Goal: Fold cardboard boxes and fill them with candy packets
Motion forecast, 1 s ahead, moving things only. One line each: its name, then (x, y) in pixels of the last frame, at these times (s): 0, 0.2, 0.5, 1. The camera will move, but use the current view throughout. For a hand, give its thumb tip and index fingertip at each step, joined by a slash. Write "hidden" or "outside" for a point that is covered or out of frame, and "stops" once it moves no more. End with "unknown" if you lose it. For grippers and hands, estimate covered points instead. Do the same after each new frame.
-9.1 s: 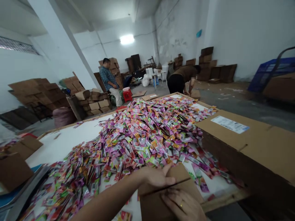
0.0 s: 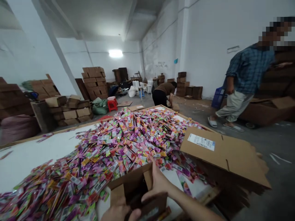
small brown cardboard box: (137, 193) (138, 195) (140, 193) (141, 201)
right hand: (143, 197)/(147, 156) (150, 169)/(148, 163) outside/(129, 202) outside/(132, 215)

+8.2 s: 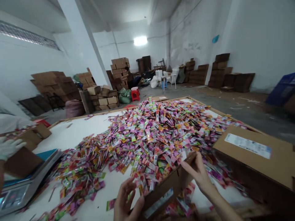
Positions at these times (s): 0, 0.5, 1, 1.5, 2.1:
small brown cardboard box: (168, 187) (174, 175) (167, 174) (164, 166) (172, 171)
right hand: (183, 161)/(188, 156) (188, 153)/(190, 142) (182, 169)/(170, 151) (176, 172)/(173, 158) (172, 187)/(170, 180)

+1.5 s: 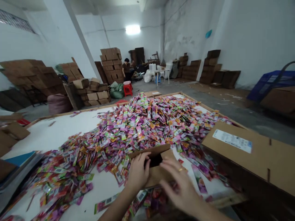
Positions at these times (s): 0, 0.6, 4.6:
small brown cardboard box: (154, 166) (162, 170) (134, 159)
left hand: (148, 161)/(151, 155) (170, 157)/(162, 155) (120, 168)/(129, 165)
right hand: (165, 173)/(163, 158) (161, 188)/(159, 181) (129, 150)/(124, 143)

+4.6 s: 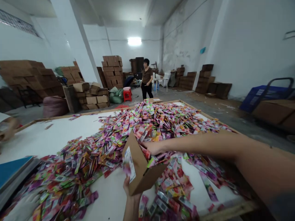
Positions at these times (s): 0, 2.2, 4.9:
small brown cardboard box: hidden (263, 164) (171, 185)
left hand: (128, 175)/(137, 172) (165, 176)/(153, 165) unknown
right hand: (142, 155)/(135, 148) (230, 163)/(229, 156) (187, 165)/(186, 152)

